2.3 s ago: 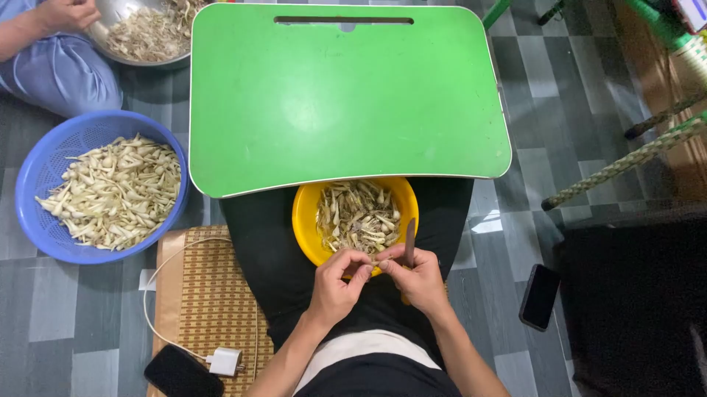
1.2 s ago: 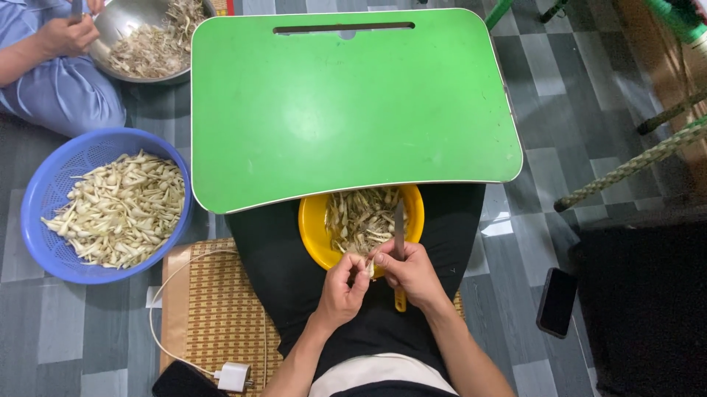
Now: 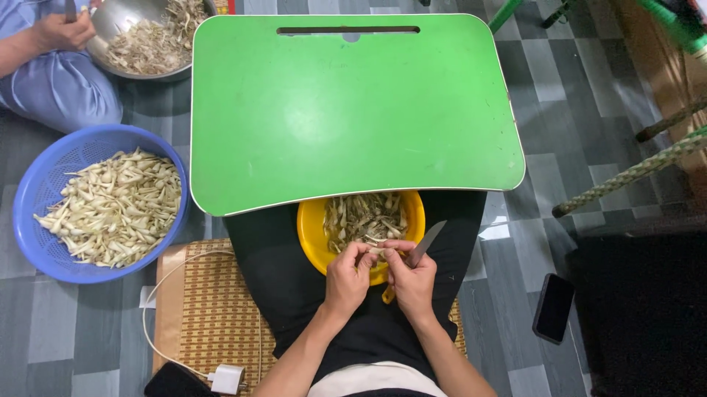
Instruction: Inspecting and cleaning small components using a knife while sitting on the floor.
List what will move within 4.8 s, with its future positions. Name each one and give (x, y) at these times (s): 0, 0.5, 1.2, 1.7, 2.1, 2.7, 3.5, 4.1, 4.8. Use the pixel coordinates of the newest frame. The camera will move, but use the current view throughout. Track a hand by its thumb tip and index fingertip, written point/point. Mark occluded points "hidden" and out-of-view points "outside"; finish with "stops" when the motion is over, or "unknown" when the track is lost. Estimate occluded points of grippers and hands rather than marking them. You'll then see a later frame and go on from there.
left hand: (375, 252)/(372, 255) (387, 265)/(378, 282) (382, 258)/(380, 256) (382, 264)/(376, 267) (365, 255)/(361, 264) (358, 245)/(359, 246) (370, 258)/(372, 255) (365, 258)/(370, 258) (359, 246)/(356, 249)
right hand: (388, 249)/(386, 244) (392, 247)/(389, 246) (394, 243)/(393, 246) (391, 246)/(392, 249) (384, 250)/(385, 252) (383, 254)/(382, 251) (379, 258)/(382, 257) (380, 258)/(384, 258) (400, 246)/(404, 254)

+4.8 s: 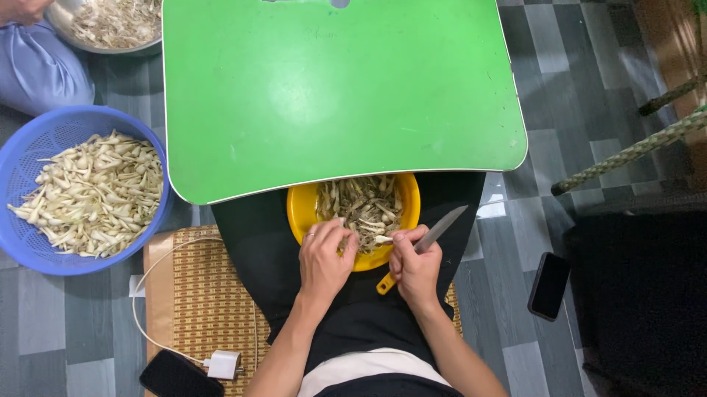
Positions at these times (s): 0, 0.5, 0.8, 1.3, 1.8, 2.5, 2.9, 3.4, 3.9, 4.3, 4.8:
small knife with yellow handle: (419, 249) (417, 255) (411, 260) (407, 262) (411, 256) (408, 257) (410, 258) (408, 258) (392, 268) (373, 257) (385, 260)
small white scallion bulb: (382, 239) (376, 243) (371, 247) (365, 246) (374, 235) (364, 248) (368, 250) (371, 240) (340, 230) (351, 243) (353, 246)
left hand: (353, 234)/(350, 236) (368, 240)/(372, 234) (365, 239)/(368, 242) (357, 234)/(361, 240) (359, 234)/(352, 211) (350, 230)/(363, 243) (365, 240)/(367, 244) (340, 225)/(355, 217) (347, 234)/(360, 229) (364, 241)/(368, 239) (365, 242)/(364, 240)
right hand: (396, 232)/(400, 241) (393, 238)/(395, 246) (381, 244)/(384, 251) (377, 247)/(380, 258) (391, 236)/(391, 251) (378, 246)/(383, 255) (381, 248)/(384, 255) (387, 241)/(384, 250) (388, 257)/(363, 254) (379, 261)/(374, 232) (386, 262)/(377, 237)

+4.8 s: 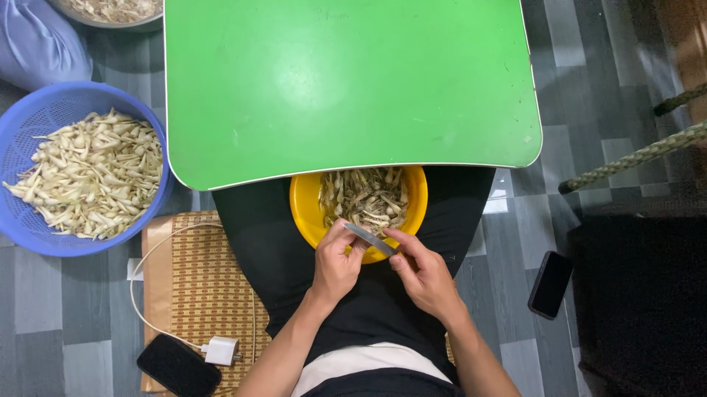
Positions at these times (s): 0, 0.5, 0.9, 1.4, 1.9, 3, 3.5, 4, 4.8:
small knife with yellow handle: (392, 254) (401, 242) (396, 248) (390, 258) (396, 262) (389, 257) stops
small white scallion bulb: (360, 238) (382, 247) (368, 238) (366, 241) (363, 238) (364, 240) (360, 245) (363, 240) (356, 243)
left hand: (373, 234)/(372, 233) (388, 249)/(387, 249) (372, 236)/(375, 236) (369, 234)/(374, 234) (368, 234)/(371, 232) (369, 234)/(373, 235) (386, 245)/(378, 237) (377, 242)/(373, 237) (375, 241)/(367, 235)
right hand: (394, 256)/(386, 230) (395, 231)/(384, 207) (400, 255)/(386, 233) (391, 262)/(381, 234) (396, 265)/(385, 239) (391, 258)/(381, 229) (396, 254)/(382, 233) (397, 255)/(381, 234) (391, 263)/(382, 233)

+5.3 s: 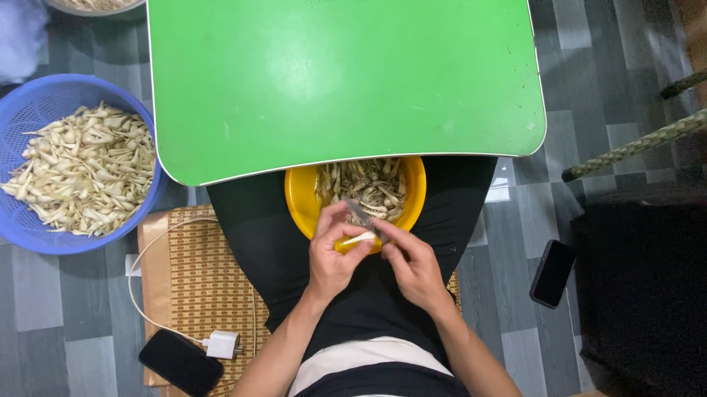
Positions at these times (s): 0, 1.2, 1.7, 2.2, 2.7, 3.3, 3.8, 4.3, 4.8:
small knife with yellow handle: (386, 240) (412, 239) (403, 243) (388, 253) (384, 256) (384, 252) (385, 248) (382, 256) (378, 257)
left hand: (375, 240)/(366, 233) (378, 239)/(375, 229) (380, 244)/(379, 240) (371, 239)/(365, 239) (364, 237)/(354, 244) (366, 238)/(364, 241) stops
right hand: (385, 242)/(373, 218) (392, 228)/(384, 222) (380, 238)/(379, 247) (388, 255)/(375, 228) (384, 258)/(369, 227) (389, 256)/(371, 230) (389, 265)/(371, 229) (386, 262)/(372, 235) (379, 261)/(370, 240)

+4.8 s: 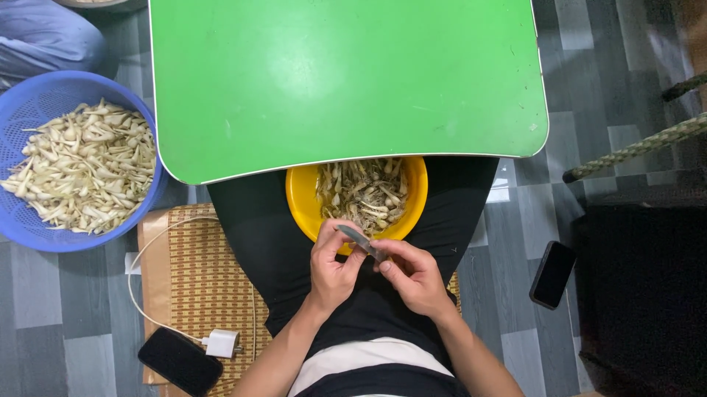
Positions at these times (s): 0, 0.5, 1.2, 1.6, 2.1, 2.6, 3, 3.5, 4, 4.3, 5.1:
small knife with yellow handle: (379, 257) (413, 235) (430, 220) (432, 239) (443, 250) (445, 242) (477, 252) (442, 238) (467, 254) (459, 253) (405, 262)
yellow plastic bowl of bulbs: (357, 194) (357, 194) (362, 196) (352, 235) (358, 238) (360, 227) stops
small white scallion bulb: (360, 245) (363, 240) (170, 193) hidden hidden hidden hidden hidden hidden hidden hidden
left hand: (370, 240)/(368, 243) (368, 239)/(368, 240) (160, 200)/(155, 203) (83, 195)/(49, 189) (225, 222)/(220, 211) (276, 226)/(274, 212) (396, 244)/(396, 228) (395, 236)/(396, 228) (397, 248)/(393, 233) (387, 257)/(381, 253) (377, 266)/(374, 264)
right hand: (380, 262)/(371, 240) (400, 233)/(396, 210) (408, 226)/(421, 211) (407, 246)/(412, 226) (416, 256)/(421, 234) (424, 242)/(429, 220) (454, 248)/(453, 233) (442, 242)/(422, 230) (440, 255)/(428, 249) (436, 256)/(422, 246) (389, 269)/(379, 255)

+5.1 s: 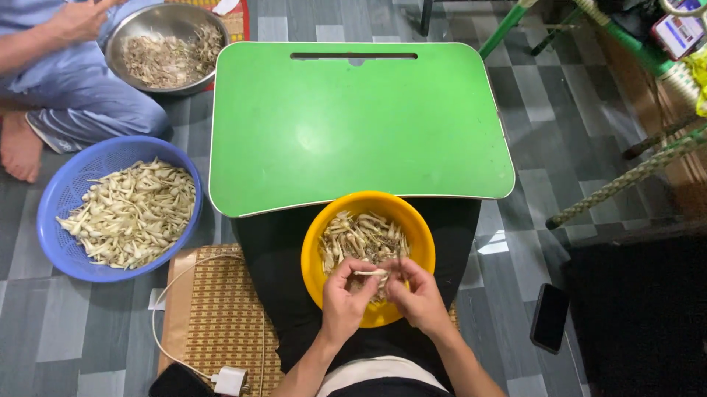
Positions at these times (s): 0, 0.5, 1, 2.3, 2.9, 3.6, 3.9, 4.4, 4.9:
small knife with yellow handle: (402, 276) (419, 274) (415, 277) (416, 277) (413, 278) (407, 283) (416, 279) (401, 288) (399, 286)
small white scallion bulb: (372, 272) (381, 276) (381, 278) (393, 274) (386, 272) (387, 273) (387, 272) (383, 279) (384, 281)
right hand: (389, 282)/(380, 271) (388, 277)/(390, 278) (385, 283)/(389, 281) (404, 268)/(399, 270) (395, 274)/(388, 280) (393, 277)/(391, 282) (399, 275)/(393, 280) (389, 283)/(390, 288) (388, 283)/(388, 289)

